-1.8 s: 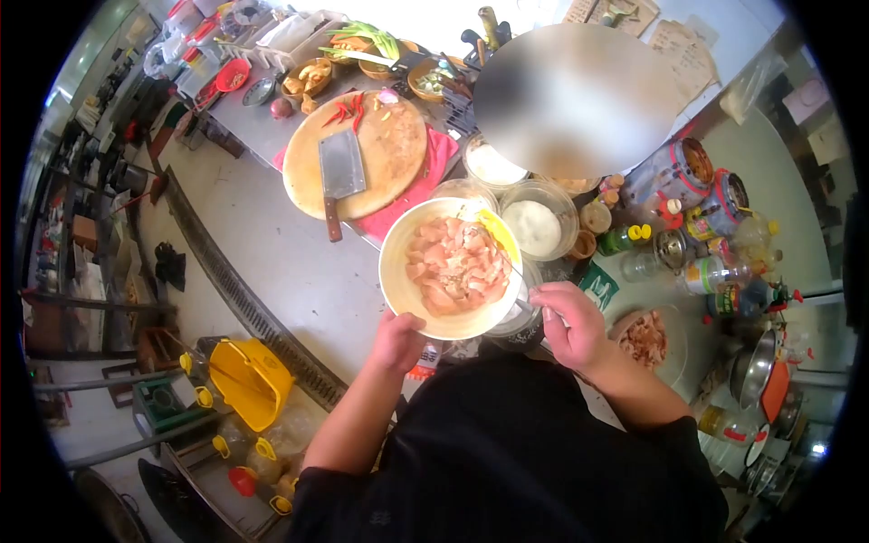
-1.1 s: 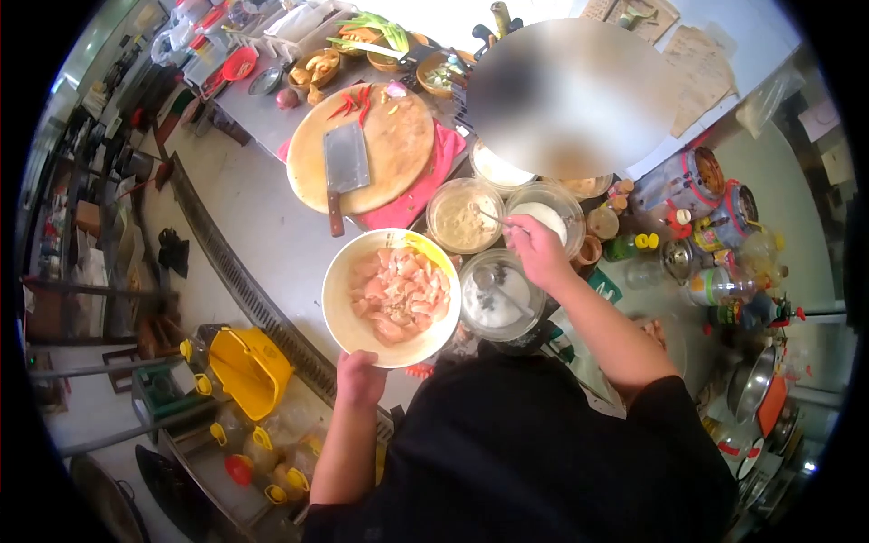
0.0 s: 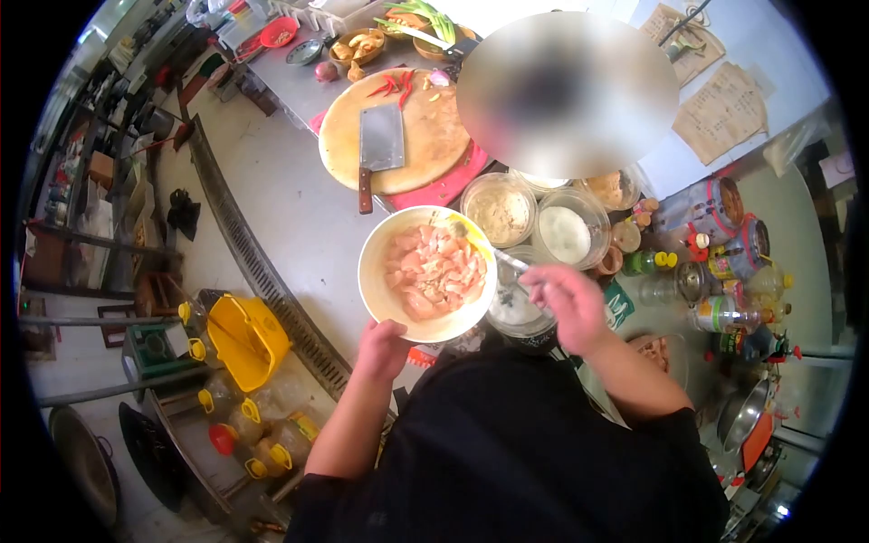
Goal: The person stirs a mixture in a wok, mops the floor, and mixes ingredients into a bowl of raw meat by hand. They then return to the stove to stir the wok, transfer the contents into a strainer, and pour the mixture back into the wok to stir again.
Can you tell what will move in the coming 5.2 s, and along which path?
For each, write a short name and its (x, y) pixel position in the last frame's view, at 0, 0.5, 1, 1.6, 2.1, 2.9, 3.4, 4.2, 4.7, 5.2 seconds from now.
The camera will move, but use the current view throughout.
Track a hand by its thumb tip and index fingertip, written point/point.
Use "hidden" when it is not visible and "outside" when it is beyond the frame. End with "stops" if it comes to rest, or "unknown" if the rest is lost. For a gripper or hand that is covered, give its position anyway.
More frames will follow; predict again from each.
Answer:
cream mixing bowl: (426, 273) (436, 283) (423, 295) (444, 302) (427, 275) (435, 265) (430, 279) (377, 417) (382, 407) (399, 433)
small metal spoon: (494, 251) (556, 234) (584, 255) (570, 260) (570, 260) hidden hidden hidden hidden hidden
clear plastic tub of chopped meat: (659, 358) (659, 358) (659, 358) (659, 358) (614, 354) hidden hidden hidden hidden hidden
pale raw chicken pieces: (434, 270) (444, 282) (430, 293) (456, 299) (439, 275) (444, 268) (442, 291) (412, 395) (414, 388) (434, 403)
left hand: (402, 328)/(407, 296) (405, 334)/(411, 298) (386, 342)/(393, 307) (389, 341)/(407, 304) (368, 294)/(407, 278) (405, 284)/(430, 285) (317, 350)/(337, 360) (238, 383)/(303, 374) (236, 347)/(327, 333) (209, 365)/(318, 347)
right hand: (548, 285)/(535, 269) (586, 284)/(577, 263) (601, 270)/(598, 259) (589, 319)/(595, 306) (596, 396)/(577, 384) (483, 515)/(478, 494) outside/(245, 539) (244, 440)/(264, 398) (200, 354)/(309, 300) (159, 403)/(297, 274)

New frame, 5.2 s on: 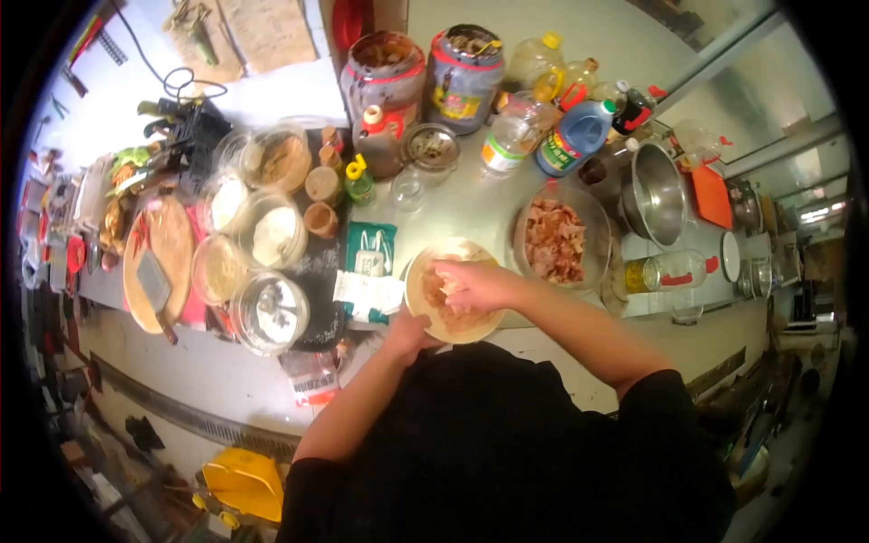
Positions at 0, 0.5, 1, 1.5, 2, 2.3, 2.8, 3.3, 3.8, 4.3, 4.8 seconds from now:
cream mixing bowl: (455, 289) (466, 291) (466, 290) (481, 291) (484, 294) (482, 293) (487, 295) (494, 293) stops
pale raw chicken pieces: (445, 289) (455, 286) (453, 291) (467, 289) (463, 295) (468, 293) (473, 293) (478, 282) (471, 290) (468, 290) (475, 296)
left hand: (432, 323)/(431, 294) (448, 321)/(442, 288) (449, 326)/(442, 293) (465, 323)/(450, 291) (467, 325)/(455, 292) (467, 330)/(460, 294) (473, 332)/(465, 295) (476, 324)/(469, 298) (484, 321)/(470, 294) (476, 322)/(467, 301) (474, 329)/(470, 299)
right hand: (452, 303)/(438, 269) (462, 303)/(451, 267) (462, 295)/(453, 273) (464, 293)/(467, 273) (467, 306)/(461, 279) (489, 310)/(475, 282) (492, 324)/(475, 289) (497, 308)/(491, 267) (495, 309)/(476, 283) (479, 310)/(465, 281) (490, 311)/(478, 297)

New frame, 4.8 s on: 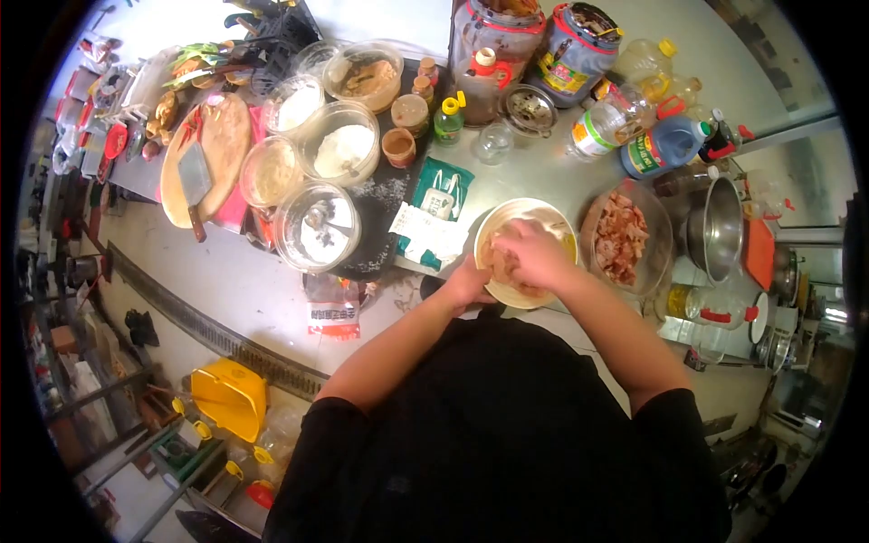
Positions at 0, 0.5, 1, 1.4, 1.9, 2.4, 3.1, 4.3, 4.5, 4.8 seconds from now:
pale raw chicken pieces: (508, 257) (514, 257) (519, 253) (513, 260) (518, 254) (518, 248) (540, 244) hidden hidden hidden
left hand: (493, 276)/(498, 250) (491, 278)/(499, 254) (500, 278)/(507, 253) (506, 277)/(508, 259) (506, 282)/(510, 262) (501, 284)/(506, 266) (505, 274)/(512, 259) (519, 363)/(517, 360) (580, 384)/(581, 384) (619, 444)/(617, 443)
right hand: (511, 263)/(504, 248) (532, 264)/(517, 238) (532, 271)/(522, 229) (518, 259)/(512, 243) (527, 262)/(531, 231) (519, 256)/(524, 234) (565, 253)/(572, 228) (586, 526)/(583, 524) (590, 534)/(587, 532) outside

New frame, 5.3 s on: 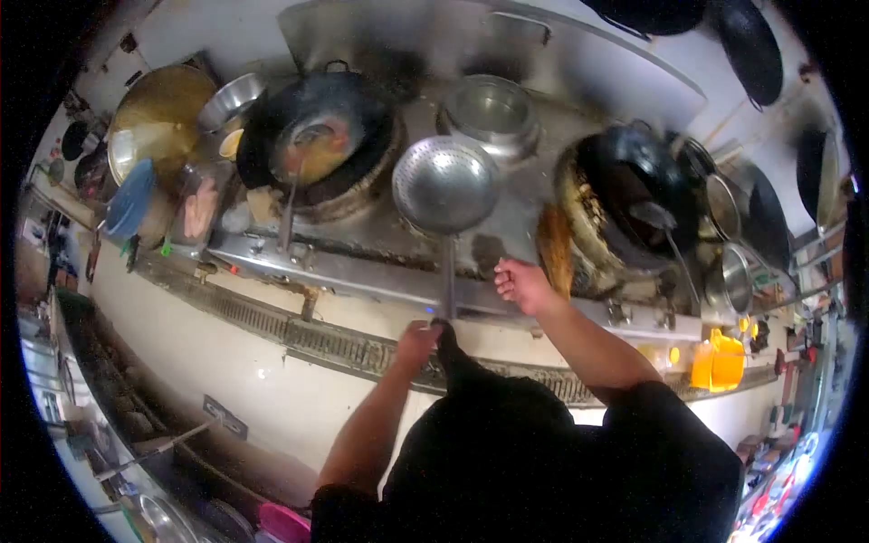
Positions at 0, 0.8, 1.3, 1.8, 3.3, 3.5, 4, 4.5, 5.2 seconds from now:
large black wok: (315, 138) (315, 138) (315, 138) (315, 138) (283, 167) (280, 169) (295, 157) (313, 147) (324, 134)
long metal ladle: (293, 187) (293, 187) (293, 187) (293, 187) (329, 118) (327, 123) (351, 100) (372, 90) (386, 86)
brown cloth rag: (262, 206) (262, 206) (262, 206) (262, 206) (245, 247) (239, 246) (254, 235) (268, 226) (282, 211)
left hand: (431, 329)/(427, 328) (391, 303)/(379, 309) (403, 284)/(397, 285) (258, 223)/(265, 226) (244, 241)/(247, 237) (240, 242)/(239, 235) (257, 231)/(254, 221) (271, 223)/(269, 211) (284, 207)/(280, 199)
right hand: (500, 265)/(499, 272) (492, 140)/(497, 142) (467, 123)/(472, 123) (401, 242)/(426, 222) (314, 153)/(322, 151) (312, 148)/(319, 147) (339, 111)/(344, 110) (366, 102)/(373, 103) (378, 91)/(385, 92)

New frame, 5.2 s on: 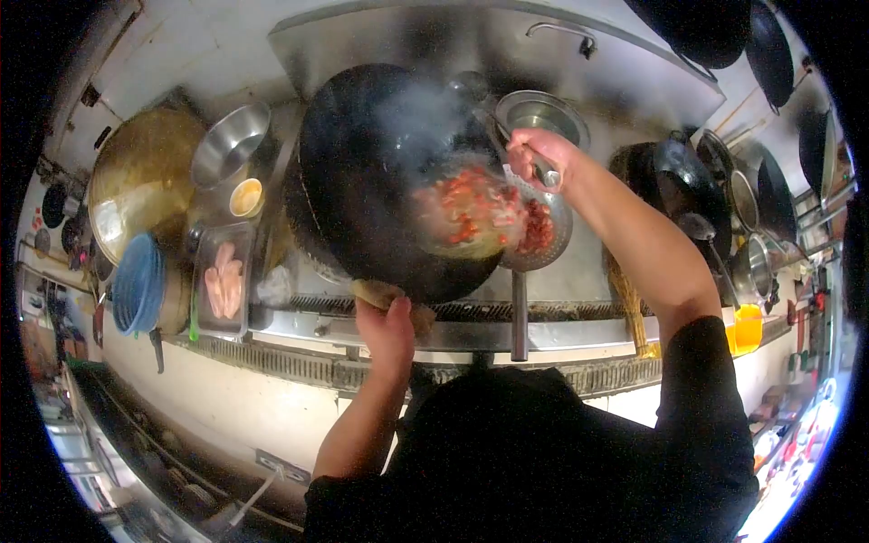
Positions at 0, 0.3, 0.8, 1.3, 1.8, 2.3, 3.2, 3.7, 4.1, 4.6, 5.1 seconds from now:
large black wok: (407, 185) (410, 170) (452, 142) (397, 170) (351, 200) (348, 191) (343, 195) stops
long metal ladle: (502, 132) (509, 121) (557, 124) (529, 133) (578, 185) (573, 166) (451, 218) (572, 161) (563, 161) (402, 223) (419, 193)
brown cloth rag: (394, 303) (392, 290) (417, 267) (341, 273) (321, 305) (329, 286) (332, 284) stops
left hand: (400, 299)/(386, 287) (410, 291)/(391, 280) (451, 286)/(427, 266) (336, 257)/(326, 244) (310, 296)/(312, 283) (320, 274)/(319, 275) (327, 274)/(329, 273) (328, 273)/(329, 274) (328, 275)/(327, 274) (332, 273)/(335, 273) (331, 272)/(336, 272)
right hand: (509, 144)/(527, 149) (517, 136)/(534, 142) (568, 140)/(582, 149) (546, 166)/(549, 167) (579, 208)/(588, 209) (605, 186)/(609, 193) (508, 297)/(503, 282) (589, 216)/(593, 198) (593, 184)/(581, 191) (439, 246)/(436, 251) (454, 265)/(460, 245)

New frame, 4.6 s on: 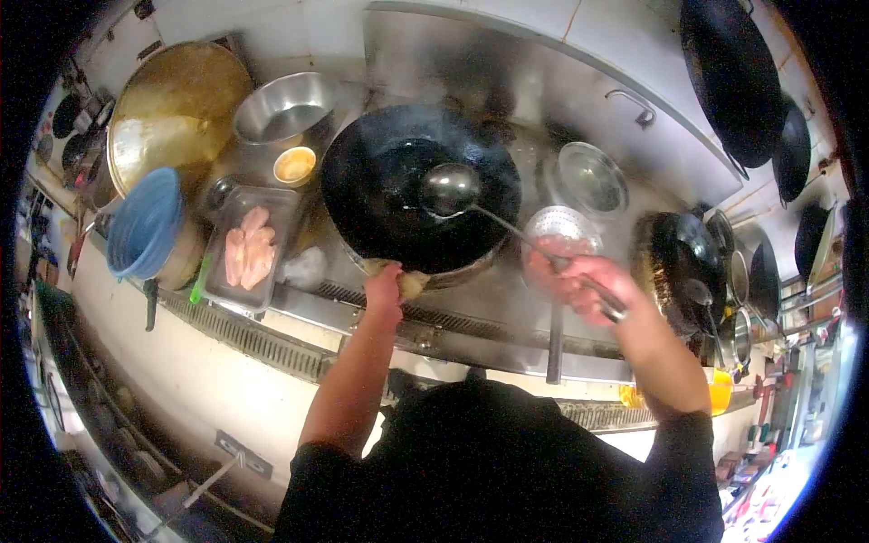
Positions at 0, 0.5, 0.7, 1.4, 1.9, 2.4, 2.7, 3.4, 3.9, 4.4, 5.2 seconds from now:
large black wok: (421, 189) (419, 189) (422, 189) (434, 192) (442, 194) stops
long metal ladle: (524, 238) (509, 212) (527, 225) (610, 353) (597, 349) stops
brown cloth rag: (399, 277) (397, 277) (397, 278) (395, 276) (420, 281) (429, 279) stops
left hand: (396, 266)/(398, 268) (397, 265)/(399, 266) (396, 271)/(398, 270) (381, 275)/(378, 267) (423, 288)/(417, 272) (434, 282)/(426, 262) (431, 293)/(426, 268) (429, 290)/(426, 273) stops
right hand: (568, 267)/(560, 270) (534, 286)/(540, 269) (560, 327)/(569, 304) (594, 398)/(592, 393) (578, 399)/(578, 399) (579, 405)/(584, 402) (579, 402)/(587, 395) (574, 403)/(581, 399) stops

